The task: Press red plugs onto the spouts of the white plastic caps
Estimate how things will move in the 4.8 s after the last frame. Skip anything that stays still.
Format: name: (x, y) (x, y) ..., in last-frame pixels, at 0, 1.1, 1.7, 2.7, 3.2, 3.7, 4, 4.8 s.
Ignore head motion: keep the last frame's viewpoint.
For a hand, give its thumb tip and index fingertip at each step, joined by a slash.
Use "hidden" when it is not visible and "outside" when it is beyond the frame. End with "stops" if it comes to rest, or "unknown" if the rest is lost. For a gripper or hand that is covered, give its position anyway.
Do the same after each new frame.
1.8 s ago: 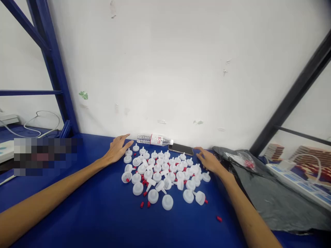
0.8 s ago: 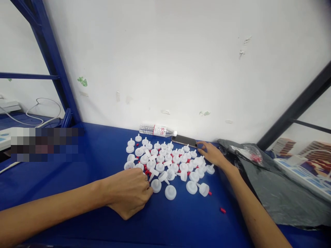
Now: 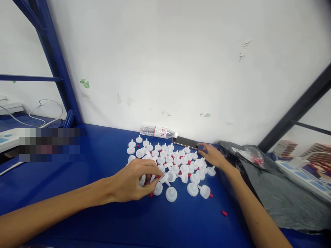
white spouted cap: (158, 189) (158, 189) (162, 150) (144, 133) (119, 145) hidden hidden (117, 145)
small red plug: (158, 177) hidden (157, 151) hidden hidden hidden hidden (117, 140)
small red plug: hidden hidden (147, 186) (147, 186) (147, 186) (147, 186) (147, 186) (149, 162)
left hand: (158, 180)/(166, 178) (160, 182)/(166, 185) (152, 148)/(155, 146) (141, 129)/(144, 128) (123, 142)/(122, 138) (125, 141)/(123, 135) (143, 151)/(142, 153) (154, 172)/(154, 173)
right hand: (200, 150)/(197, 145) (204, 146)/(201, 143) (153, 155)/(154, 145) (161, 154)/(158, 145) (155, 168)/(154, 164) (154, 176)/(152, 175) (165, 153)/(163, 152) (170, 144)/(167, 138)

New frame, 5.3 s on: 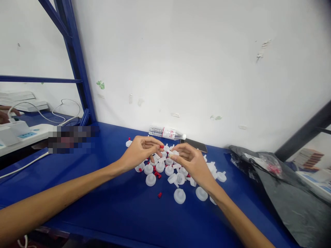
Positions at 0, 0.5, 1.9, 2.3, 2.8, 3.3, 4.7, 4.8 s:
white spouted cap: (174, 155) (171, 157) (117, 145) stops
white spouted cap: (151, 180) (151, 180) (151, 180) (151, 183) (179, 149) (173, 152) (126, 150) (126, 151)
small red plug: (162, 147) (166, 155) hidden hidden (118, 139) stops
small red plug: (160, 195) (160, 195) (160, 195) (160, 195) (161, 194) (167, 153) hidden hidden
left hand: (164, 146)/(165, 148) (168, 152)/(167, 153) (122, 142)/(119, 140) (129, 128)/(126, 131) (163, 201)/(163, 196) (166, 153)/(168, 152) (127, 150)/(126, 150) (129, 151)/(129, 147)
right hand: (170, 155)/(173, 151) (168, 157)/(170, 154) (166, 164)/(164, 161) (152, 181)/(150, 180) (181, 148)/(183, 150) (168, 158)/(170, 148) (166, 163)/(163, 162) (167, 162)/(163, 161)

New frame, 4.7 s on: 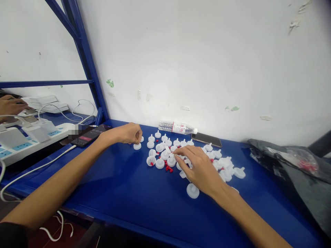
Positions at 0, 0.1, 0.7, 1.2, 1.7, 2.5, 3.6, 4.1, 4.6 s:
white spouted cap: hidden hidden hidden (173, 155) (176, 156) (167, 156) (139, 153) hidden hidden
white spouted cap: hidden hidden hidden hidden hidden hidden hidden (172, 161) (179, 158)
small red plug: (152, 164) (152, 164) (147, 162) (149, 165) (150, 168) (171, 153) (140, 146) hidden hidden
left hand: (138, 145)/(137, 145) (140, 146)/(140, 142) (151, 163)/(145, 163) (168, 155)/(166, 150) (156, 169)/(153, 167) (171, 155)/(171, 154) (139, 150)/(140, 151) (163, 163)/(162, 159) (179, 149)/(175, 152)
right hand: (178, 157)/(174, 157) (179, 156)/(174, 155) (181, 155)/(178, 154) (175, 161)/(171, 146) (178, 159)/(174, 153) (182, 161)/(170, 160) (177, 160)/(174, 161) (178, 159)/(175, 160) (175, 160)/(173, 151)

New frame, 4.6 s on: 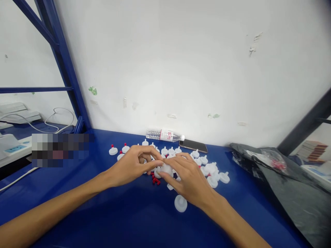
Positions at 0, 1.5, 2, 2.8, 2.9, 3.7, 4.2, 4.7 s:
white spouted cap: (165, 169) (169, 168) (159, 160) (129, 167) (126, 165) hidden hidden hidden
white spouted cap: hidden hidden hidden hidden hidden (162, 165) (176, 155) (172, 157)
left hand: (164, 160)/(161, 163) (157, 168)/(167, 169) (158, 154)/(160, 156) (130, 163)/(128, 166) (125, 160)/(125, 164) (162, 161)/(155, 159) (155, 177)/(157, 179) (157, 172)/(160, 173)
right hand: (161, 173)/(159, 163) (168, 173)/(162, 153) (162, 169)/(166, 144) (173, 160)/(167, 153) (172, 160)/(166, 156) (162, 173)/(160, 159) (174, 160)/(171, 151) (172, 162)/(166, 151)

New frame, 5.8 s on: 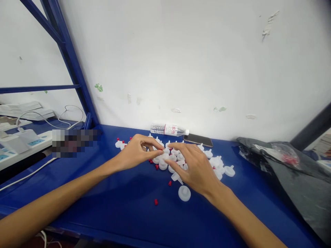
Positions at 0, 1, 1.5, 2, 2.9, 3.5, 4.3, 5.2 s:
white spouted cap: (165, 154) (140, 168) (142, 167) stops
white spouted cap: hidden (176, 176) (175, 159) (174, 149) (141, 161) (123, 168) stops
white spouted cap: (184, 193) (184, 193) (184, 193) (184, 193) (184, 193) (184, 193) (168, 193) (167, 204)
small red plug: (163, 150) (140, 163) (142, 161) stops
small red plug: (156, 202) (156, 202) (158, 200) (168, 151) (140, 158) (122, 162) stops
left hand: (165, 152)/(164, 152) (142, 166)/(147, 164) (157, 203)/(160, 206) (169, 155)/(171, 155) unknown
right hand: (168, 160)/(169, 148) (170, 182)/(175, 172) (174, 163)/(170, 153) (173, 152)/(172, 145) (180, 155)/(178, 161) (188, 205)/(184, 186) (172, 196)/(173, 176) (173, 204)/(165, 185)

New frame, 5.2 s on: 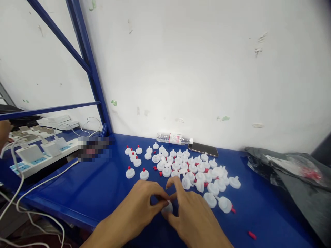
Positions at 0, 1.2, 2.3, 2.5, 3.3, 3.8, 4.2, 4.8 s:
white spouted cap: (167, 208) (175, 184) (173, 197) (176, 183) (172, 185) (137, 186) stops
white spouted cap: (210, 200) (210, 200) (210, 200) (210, 200) (210, 199) (210, 199) (194, 207) (192, 211)
small red plug: hidden (161, 174) (160, 177) (166, 175) (165, 181) (144, 179) (134, 178) (135, 178)
left hand: (166, 202)/(175, 204) (154, 173)/(158, 169) (161, 177)/(162, 178) (167, 173)/(168, 173) (167, 179)/(170, 181) (137, 179)/(138, 184) (135, 178)/(137, 174) (176, 188)/(184, 185)
right hand: (173, 209)/(166, 190) (176, 189)/(174, 182) (174, 203)/(166, 191) (173, 189)/(170, 169) (168, 193)/(164, 167) (215, 195)/(211, 195) (199, 200)/(195, 205) (194, 215)/(190, 210)

